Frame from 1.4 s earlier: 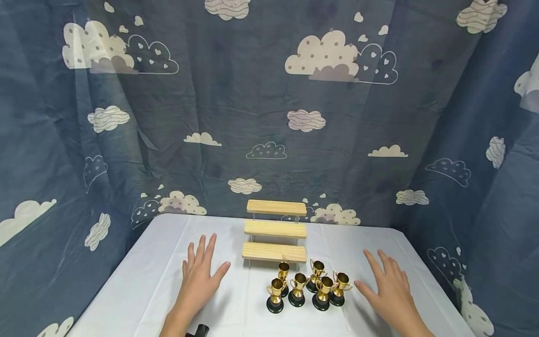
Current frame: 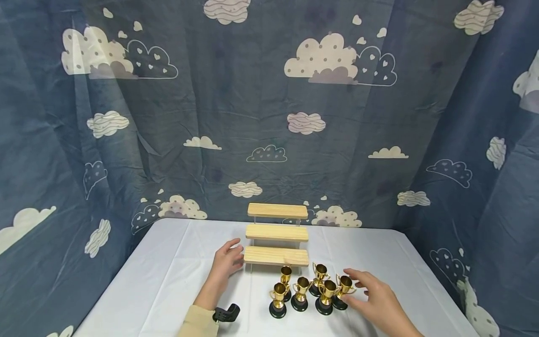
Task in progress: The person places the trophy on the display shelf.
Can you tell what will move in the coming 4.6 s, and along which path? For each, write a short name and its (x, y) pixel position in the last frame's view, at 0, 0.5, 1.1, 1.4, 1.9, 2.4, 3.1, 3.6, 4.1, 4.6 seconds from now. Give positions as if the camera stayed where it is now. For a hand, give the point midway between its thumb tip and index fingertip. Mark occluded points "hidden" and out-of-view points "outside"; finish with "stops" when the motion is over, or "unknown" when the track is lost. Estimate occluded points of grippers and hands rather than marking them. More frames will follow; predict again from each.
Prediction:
small gold trophy with black base: (343, 292) (343, 292) (342, 292) (346, 291) (348, 274) (345, 266) (333, 251) (325, 241) (314, 230) (306, 219)
left hand: (249, 241) (254, 248) stops
right hand: (348, 282) (348, 279) (347, 281) (351, 278) (354, 262) (351, 254) (339, 240) (330, 229) (320, 219) (311, 208)

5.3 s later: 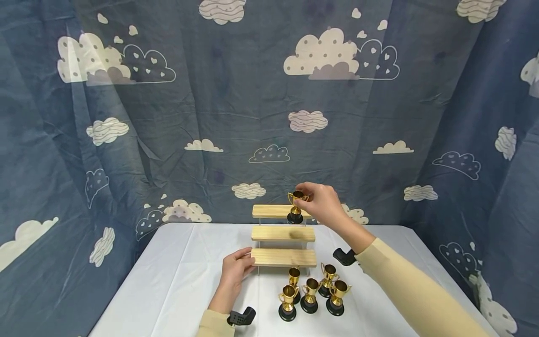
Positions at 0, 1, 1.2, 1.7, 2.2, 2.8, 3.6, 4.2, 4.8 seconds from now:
small gold trophy with black base: (296, 207) (285, 200) stops
right hand: (301, 196) (290, 188) (288, 187) (286, 189) (287, 188) (287, 187) (291, 186) (299, 189) (311, 198)

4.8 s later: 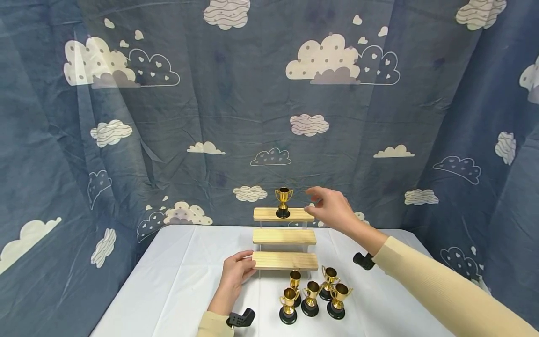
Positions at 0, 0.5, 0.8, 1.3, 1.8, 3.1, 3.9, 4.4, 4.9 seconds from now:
small gold trophy with black base: (328, 284) (328, 284) (328, 284) (328, 284) (328, 284) (329, 284) (330, 276) (331, 267) (329, 260)
right hand: (312, 201) (321, 217) (325, 226) (327, 242) (327, 257) (331, 273) (333, 267) (335, 258) (334, 252)

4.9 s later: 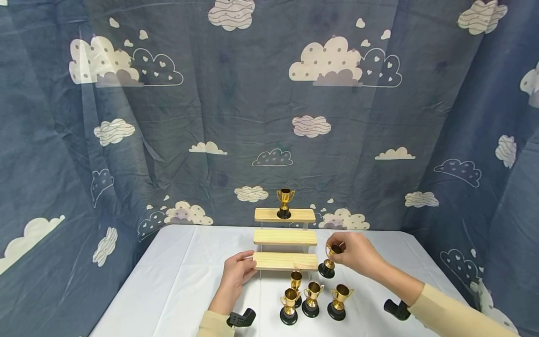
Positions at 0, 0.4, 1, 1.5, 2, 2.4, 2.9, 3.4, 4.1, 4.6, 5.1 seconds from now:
small gold trophy with black base: (330, 261) (325, 254) (310, 243) (299, 236) (290, 230) (282, 226) (276, 223) (271, 225) stops
right hand: (335, 252) (329, 245) (315, 234) (304, 227) (295, 220) (288, 216) (281, 213) (275, 215) stops

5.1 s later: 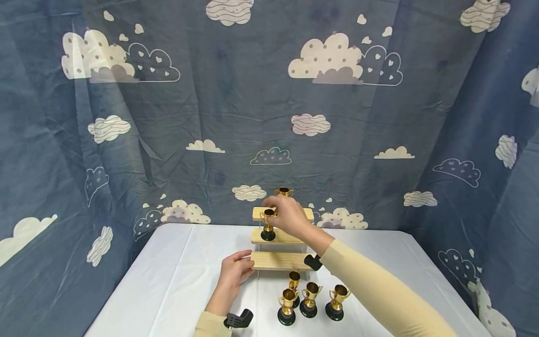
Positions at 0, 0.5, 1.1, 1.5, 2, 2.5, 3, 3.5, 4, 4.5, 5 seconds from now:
right hand: (272, 212) (277, 205) (293, 205) (301, 212) (312, 224) (321, 233) (329, 245) (335, 257) (340, 271) (342, 282) (342, 289)

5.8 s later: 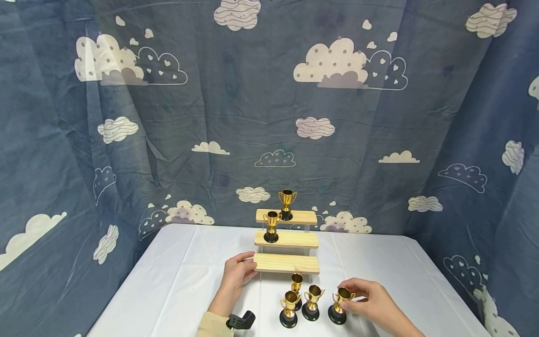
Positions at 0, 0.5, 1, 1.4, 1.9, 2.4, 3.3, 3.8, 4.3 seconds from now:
small gold trophy with black base: (340, 305) (341, 300) (342, 293) (341, 289) (339, 283) (337, 278) (331, 269) (326, 263) (322, 257)
right hand: (345, 293) (347, 288) (347, 282) (346, 277) (344, 271) (342, 266) (337, 257) (333, 251) (329, 246)

